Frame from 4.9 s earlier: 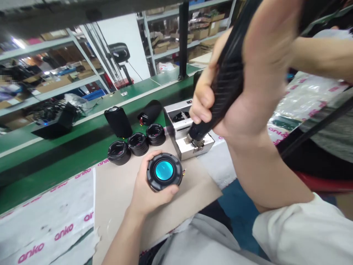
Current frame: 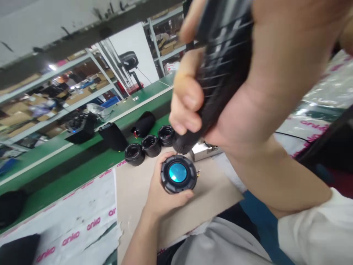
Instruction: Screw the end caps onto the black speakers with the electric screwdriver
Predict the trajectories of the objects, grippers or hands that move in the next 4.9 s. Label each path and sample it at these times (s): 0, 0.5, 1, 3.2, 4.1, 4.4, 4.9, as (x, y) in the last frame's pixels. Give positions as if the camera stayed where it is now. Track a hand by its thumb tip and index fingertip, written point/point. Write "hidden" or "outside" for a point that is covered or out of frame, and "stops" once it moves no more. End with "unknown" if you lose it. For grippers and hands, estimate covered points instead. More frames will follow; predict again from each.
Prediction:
black electric screwdriver: hidden hidden hidden hidden (137, 160) (144, 178) (169, 180)
black cylindrical speaker: (178, 174) (175, 175) (176, 174) (51, 177) stops
black cylindrical speaker: (113, 137) (113, 137) (113, 137) (86, 161) (102, 218) outside (134, 225)
stack of black ring end caps: (135, 154) (135, 154) (135, 154) (135, 154) (135, 154) (133, 164) (156, 165)
left hand: (196, 192)/(172, 154) (196, 190)/(171, 148) (196, 190)/(173, 151) (94, 155)/(62, 153) (130, 210)/(93, 205) (135, 250)/(85, 238) (164, 228)/(126, 201)

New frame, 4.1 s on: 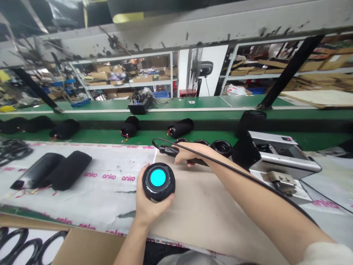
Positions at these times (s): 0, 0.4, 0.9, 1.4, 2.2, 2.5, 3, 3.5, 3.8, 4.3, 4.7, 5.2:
black electric screwdriver: (185, 155) (185, 173) (217, 192) (246, 207) (232, 224) (278, 209) (222, 179) (266, 202) (272, 222) (245, 192) (280, 188) (244, 196)
black cylindrical speaker: (158, 182) (149, 216) (193, 209) (199, 204) (195, 204) (198, 206) (196, 204) (195, 196) (205, 196) stops
black ring end cap: hidden hidden hidden (216, 174) (216, 174) (216, 174) (215, 176) (220, 190) (218, 194) (209, 196) (223, 184) (207, 195)
stack of black ring end caps: (183, 142) (182, 155) (213, 170) (213, 177) stops
left hand: (171, 190)/(148, 166) (170, 226)/(144, 187) (205, 230)/(182, 182) (202, 228)/(185, 180) (207, 217)/(166, 171) (202, 215)/(172, 174) (202, 210)/(170, 173) (208, 215)/(172, 170) (222, 225)/(189, 169) (222, 227)/(191, 168) (222, 230)/(186, 167) (226, 229)/(188, 168)
right hand: (172, 161)/(175, 158) (175, 181)/(179, 177) (195, 194)/(200, 193) (220, 208)/(214, 188) (210, 232)/(202, 205) (242, 201)/(240, 190) (221, 182)/(213, 173) (230, 205)/(234, 189) (231, 216)/(231, 202) (224, 218)/(212, 179) (227, 205)/(233, 171) (218, 223)/(210, 173)

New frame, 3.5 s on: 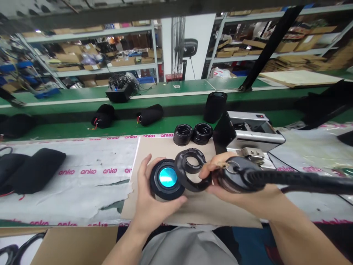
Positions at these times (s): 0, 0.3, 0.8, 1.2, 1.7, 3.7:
black electric screwdriver: (234, 175) (238, 192) (216, 169) (245, 161) (216, 172) hidden
black cylindrical speaker: (167, 180) (179, 178) (180, 179) (178, 179) (182, 179) (190, 188)
black ring end cap: (192, 171) (188, 175) (180, 178) (191, 164) (179, 177) (199, 185)
left hand: (185, 195)/(150, 157) (197, 201)/(166, 154) (197, 203)/(168, 153) (196, 206)/(163, 153) (200, 204)/(166, 153) (205, 205)/(186, 165)
right hand: (204, 183)/(209, 168) (204, 192)/(203, 180) (197, 196)/(189, 160) (199, 183)/(206, 150) (191, 201)/(188, 156) unknown

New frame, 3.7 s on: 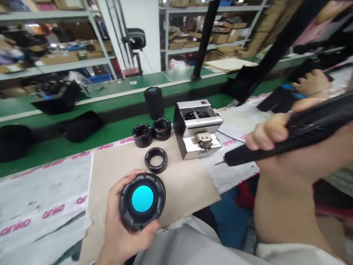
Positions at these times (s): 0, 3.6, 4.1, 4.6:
black cylindrical speaker: (142, 202) (172, 179) (171, 192) (174, 179)
black ring end cap: (142, 200) (172, 178) stops
left hand: (162, 213)/(136, 175) (194, 192)/(171, 159) (186, 187)/(174, 169) (188, 192)/(169, 161)

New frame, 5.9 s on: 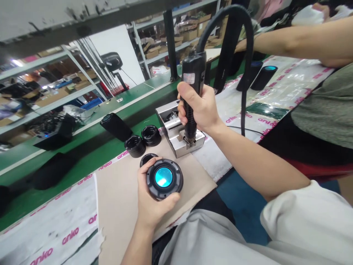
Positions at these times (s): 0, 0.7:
black electric screwdriver: (192, 96) (201, 85)
right hand: (180, 76)/(184, 99) (184, 70)/(188, 96)

